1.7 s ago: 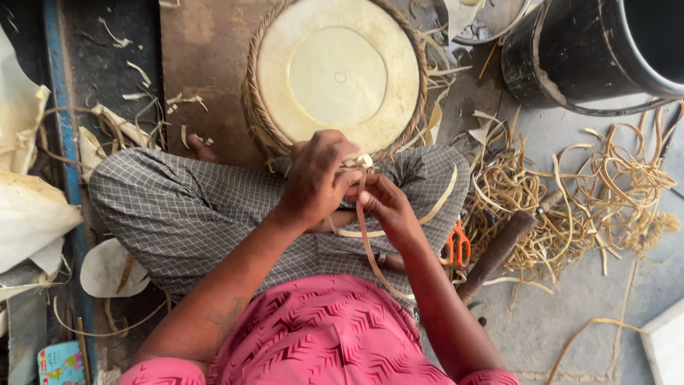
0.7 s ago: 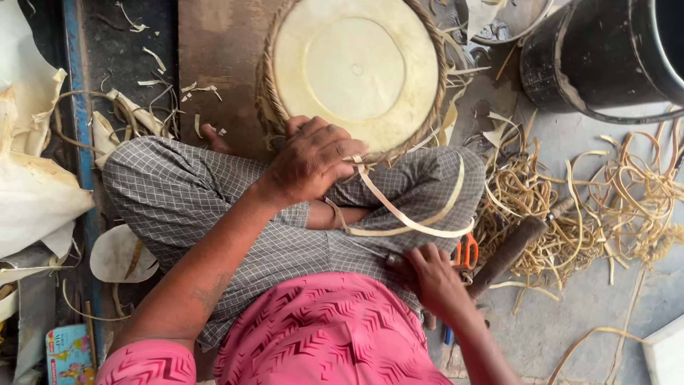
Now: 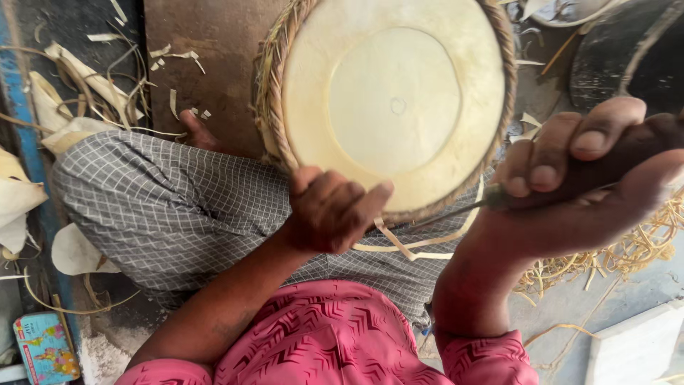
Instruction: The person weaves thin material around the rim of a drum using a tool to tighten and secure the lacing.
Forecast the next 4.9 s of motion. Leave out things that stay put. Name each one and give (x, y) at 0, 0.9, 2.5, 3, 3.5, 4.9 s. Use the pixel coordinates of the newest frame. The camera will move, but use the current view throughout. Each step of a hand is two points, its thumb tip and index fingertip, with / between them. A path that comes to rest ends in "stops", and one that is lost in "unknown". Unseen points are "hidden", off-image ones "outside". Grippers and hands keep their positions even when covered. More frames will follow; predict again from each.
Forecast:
drum with cream skin and braided rim: (387, 107) (392, 90) (393, 80) (415, 78) (415, 63) (402, 98)
wooden-handled awl: (556, 180) (439, 92) hidden hidden (608, 26) (487, 175)
left hand: (373, 202)/(386, 182) (375, 183)/(375, 171) (437, 65)/(446, 57) (487, 80)/(504, 48) (470, 117)/(468, 100) (364, 210)/(378, 207)
right hand: (663, 177)/(648, 121) (509, 114)/(488, 123) unknown

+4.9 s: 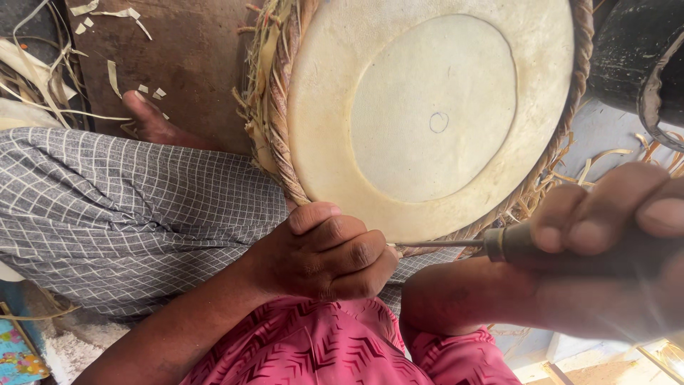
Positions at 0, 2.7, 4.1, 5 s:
drum with cream skin and braided rim: (422, 118) (477, 111) (450, 201) (450, 201)
wooden-handled awl: (545, 246) (629, 57) (539, 148) (539, 148)
left hand: (372, 259)/(392, 263) (519, 170)/(495, 159) (259, 288)/(266, 285) (375, 219)/(368, 225)
right hand: (655, 284)/(632, 231) outside (487, 266)/(474, 260) (472, 239)/(460, 232)

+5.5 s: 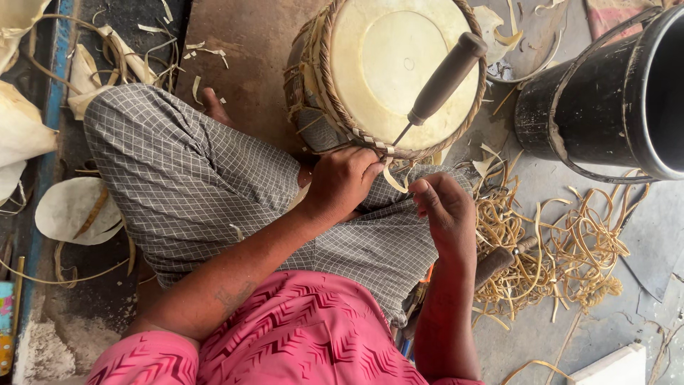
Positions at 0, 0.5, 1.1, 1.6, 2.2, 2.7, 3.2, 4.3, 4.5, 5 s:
drum with cream skin and braided rim: (390, 75) (390, 75) (397, 58) (415, 61) (419, 72) (412, 70) (405, 70) (398, 72) (404, 73) (408, 76)
wooden-handled awl: (441, 86) (428, 85) (446, 73) (412, 137) (374, 212) stops
thin pale lacing strip: (301, 195) (304, 190) (341, 192) (377, 194) (376, 197) (378, 191) (429, 142) (475, 143) (429, 160) (477, 182)
left hand: (380, 164)/(372, 162) (378, 159)/(368, 156) (383, 170)/(410, 157) (385, 160)/(401, 143) (385, 164)/(386, 145) (387, 163)/(384, 143) (350, 173)/(345, 178) (360, 198)/(350, 196) (367, 199)/(360, 197) (373, 180)/(378, 173)
right hand: (421, 183)/(415, 189) (444, 52)/(454, 28) (486, 44)/(479, 8) (388, 260)/(368, 244) (449, 130)/(442, 137) (441, 140)/(417, 137) (393, 143)/(394, 136) (391, 148)/(397, 139) (392, 140)/(394, 141) (429, 131)/(418, 143)

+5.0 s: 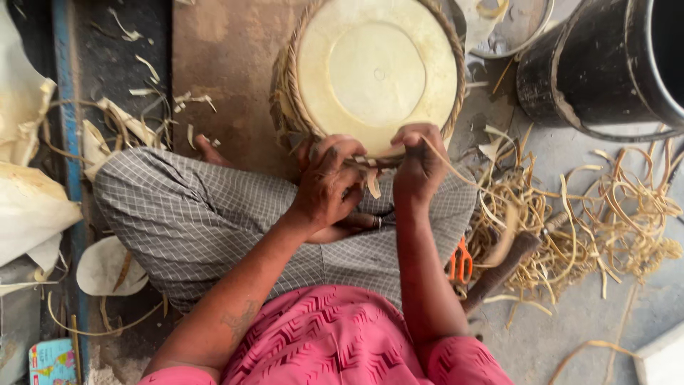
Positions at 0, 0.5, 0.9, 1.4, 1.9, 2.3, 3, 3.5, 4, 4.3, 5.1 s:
drum with cream skin and braided rim: (374, 80) (370, 80) (375, 77) (373, 79) (372, 79) (365, 77) (369, 84) (364, 83) (357, 83) (362, 90) (358, 66)
wooden-handled awl: (363, 221) (363, 221) (363, 221) (363, 221) (363, 221) (363, 221) (363, 221) (363, 221) (363, 221) (345, 215) (424, 59)
thin pale lacing strip: (454, 171) (423, 188) (418, 189) (434, 175) (437, 189) (389, 205) (388, 115) (409, 123) stops
thin pale lacing strip: (374, 184) (374, 184) (374, 184) (374, 184) (374, 184) (374, 184) (374, 184) (358, 186) (362, 193) (363, 205) (363, 205)
left hand: (363, 184)/(366, 178) (364, 202)/(366, 201) (366, 185)/(362, 181) (362, 177)/(370, 167) (366, 173)/(366, 169) (361, 168)/(365, 162) (360, 175)/(357, 174) (360, 188)/(350, 172) (354, 174)/(356, 167) (352, 179)/(353, 168) (351, 178)/(348, 167)
right hand: (406, 129)/(399, 141) (371, 147)/(373, 141) (374, 143)/(377, 141) (404, 124)/(397, 134) (375, 152)/(386, 138) (369, 130)/(376, 138) (482, 97)/(467, 117) (351, 200)/(356, 202) (377, 200)/(379, 200) (356, 233)/(357, 216) (501, 88)/(455, 108)

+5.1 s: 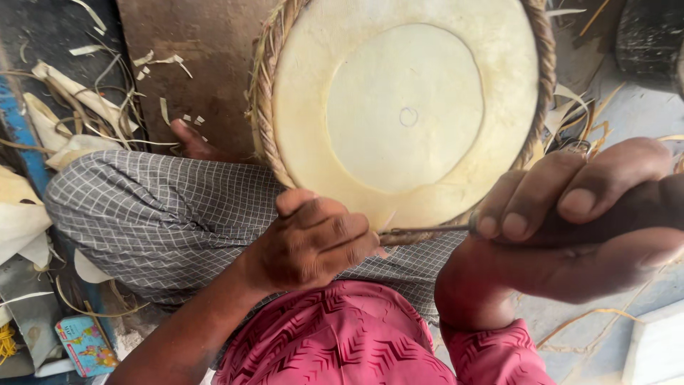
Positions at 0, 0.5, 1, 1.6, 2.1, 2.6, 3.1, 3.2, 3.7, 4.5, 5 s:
drum with cream skin and braided rim: (404, 112) (405, 114) (413, 118) (400, 138) (409, 127) stops
wooden-handled awl: (566, 222) (496, 165) (463, 231) (444, 209) stops
thin pale lacing strip: (389, 265) (389, 265) (389, 265) (395, 279) (402, 263) (383, 324) (373, 309) (353, 282) (350, 305) (393, 331) (337, 320)
left hand: (377, 258)/(374, 245) (369, 243)/(377, 242) (388, 278)/(384, 261) (386, 294)/(377, 266) (375, 259)/(382, 246) (369, 236)/(386, 233) (376, 355)/(383, 351) (357, 341)/(369, 343) (304, 322)/(298, 314) (393, 307)/(396, 293) (367, 244)/(364, 240)
right hand: outside/(573, 227) (552, 169)/(497, 167) (432, 169)/(457, 132) (418, 325)/(400, 315) (432, 316)/(419, 305) outside outside (390, 357)/(384, 348) (478, 298)/(470, 292) (414, 306)/(423, 289) outside/(345, 367)

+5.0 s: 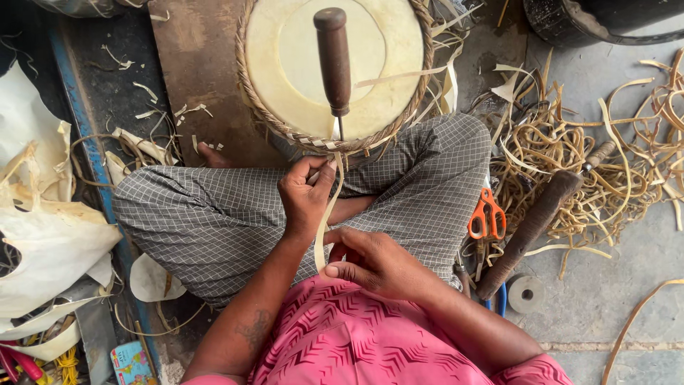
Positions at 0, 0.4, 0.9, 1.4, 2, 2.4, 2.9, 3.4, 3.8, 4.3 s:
drum with cream skin and braided rim: (333, 66) (333, 66) (333, 66) (333, 66) (333, 66) (333, 66) (333, 66) (333, 66) (333, 66) (342, 49)
wooden-handled awl: (335, 68) (335, 68) (335, 68) (335, 68) (335, 68) (335, 68) (335, 68) (328, 65) (333, 50) (335, 34)
thin pale lacing strip: (322, 230) (330, 236) (345, 233) (360, 229) (359, 228) (364, 226) (369, 207) (367, 185) (364, 188) (364, 181)
left hand: (332, 165)/(331, 164) (332, 166)/(330, 167) (333, 163)/(331, 165) (333, 162)/(330, 164) (337, 159)/(333, 164) (339, 157)/(334, 160) (340, 159)/(334, 159) (340, 161)/(326, 160) (338, 154)/(354, 138) (352, 141)/(359, 128)
right hand: (327, 271)/(324, 246) (334, 263)/(328, 242) (350, 248)/(338, 231) (359, 214)/(353, 200) (360, 194)/(356, 179) (348, 156)/(351, 149) (361, 154)/(365, 149) (317, 52)/outside (316, 47)/outside outside

